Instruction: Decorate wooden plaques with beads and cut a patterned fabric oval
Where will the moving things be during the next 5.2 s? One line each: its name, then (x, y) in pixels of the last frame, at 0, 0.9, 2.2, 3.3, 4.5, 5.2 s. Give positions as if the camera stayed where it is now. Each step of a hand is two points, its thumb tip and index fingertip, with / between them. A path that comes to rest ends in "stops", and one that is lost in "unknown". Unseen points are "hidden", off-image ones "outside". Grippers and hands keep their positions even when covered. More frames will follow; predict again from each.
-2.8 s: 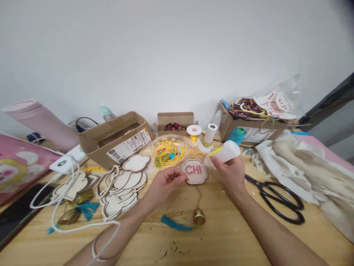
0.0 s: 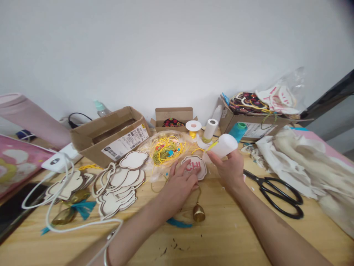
white glue bottle with yellow label: (222, 147) (246, 142) (246, 142) (243, 144) stops
left hand: (196, 183)/(200, 175) (199, 157)/(201, 161) (191, 163)/(202, 165) unknown
right hand: (206, 149)/(214, 150) (238, 138)/(238, 138) (236, 138)/(238, 138) (233, 139)/(237, 139) stops

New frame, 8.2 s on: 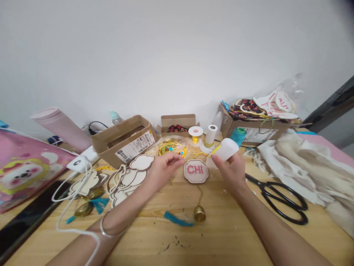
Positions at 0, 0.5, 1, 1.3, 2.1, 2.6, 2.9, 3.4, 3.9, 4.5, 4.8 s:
white glue bottle with yellow label: (223, 151) (221, 152) (220, 152) (221, 152) (223, 151) (237, 149) stops
left hand: (185, 165)/(185, 167) (202, 190)/(199, 194) (201, 190)/(199, 194) (202, 191)/(199, 196) (201, 190)/(200, 194) (203, 166)/(205, 167) (202, 164)/(205, 166) (201, 172)/(204, 170) (203, 168)/(205, 168) (171, 157)/(172, 160) (173, 157)/(174, 162)
right hand: (210, 154)/(215, 153) (208, 155)/(214, 154) (207, 157)/(213, 155) (208, 155)/(214, 154) (210, 154)/(216, 152) (225, 148)/(230, 146) stops

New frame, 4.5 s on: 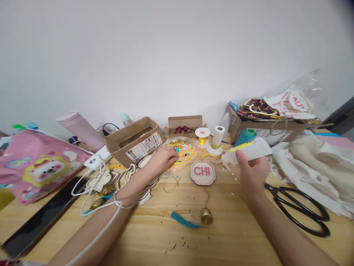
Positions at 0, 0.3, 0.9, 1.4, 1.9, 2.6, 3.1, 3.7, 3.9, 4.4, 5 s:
white glue bottle with yellow label: (248, 151) (249, 151) (238, 152) (230, 155) (227, 155) (241, 152) (246, 150) (247, 150) (247, 150) (251, 149) (243, 159)
left hand: (178, 158)/(179, 161) (180, 158)/(181, 162) (176, 147)/(177, 150) (209, 189)/(207, 192) (208, 188)/(209, 189) (207, 177)/(207, 180) (209, 169)/(212, 173) (208, 183)/(212, 176) (208, 183)/(212, 175) (204, 166)/(206, 159) (174, 176)/(177, 172)
right hand: (235, 149)/(241, 147) (235, 148)/(241, 148) (224, 152)/(230, 151) (217, 158)/(222, 158) (214, 159)/(220, 157) (227, 152)/(232, 150) (232, 150)/(237, 149) (233, 150)/(238, 148) (233, 149)/(238, 148) (242, 146)/(244, 144) (257, 156)/(242, 153)

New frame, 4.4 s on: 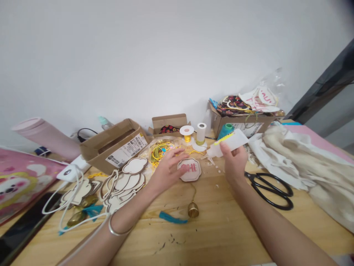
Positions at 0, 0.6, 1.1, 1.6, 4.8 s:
white glue bottle with yellow label: (228, 143) (222, 152) (229, 154) (234, 149) (234, 149)
CHI plaque ornament with bell: (189, 170) (189, 170) (189, 170) (189, 170) (181, 165)
left hand: (188, 163)/(190, 157) (159, 177)/(163, 173) (163, 184)/(162, 192) (156, 179)/(159, 188) unknown
right hand: (220, 141)/(223, 139) (234, 149)/(221, 148) (223, 154)/(219, 163) (201, 182)/(194, 159) (182, 170)/(186, 131)

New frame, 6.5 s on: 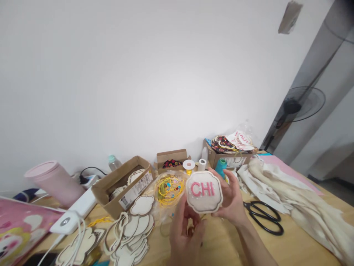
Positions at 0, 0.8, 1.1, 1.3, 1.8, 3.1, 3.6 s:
CHI plaque ornament with bell: (204, 192) (194, 193) (196, 194) (195, 194) (205, 205) (210, 205) (201, 202)
left hand: (202, 218)/(181, 194) (185, 200)/(199, 196) (185, 201)/(201, 200) (183, 198)/(203, 200) (194, 207)/(209, 206) (216, 227)/(196, 198) (211, 220)/(190, 194)
right hand: (214, 216)/(223, 171) (193, 208)/(197, 174) (195, 207)/(202, 174) (204, 195)/(208, 177) (206, 196)/(203, 195) unknown

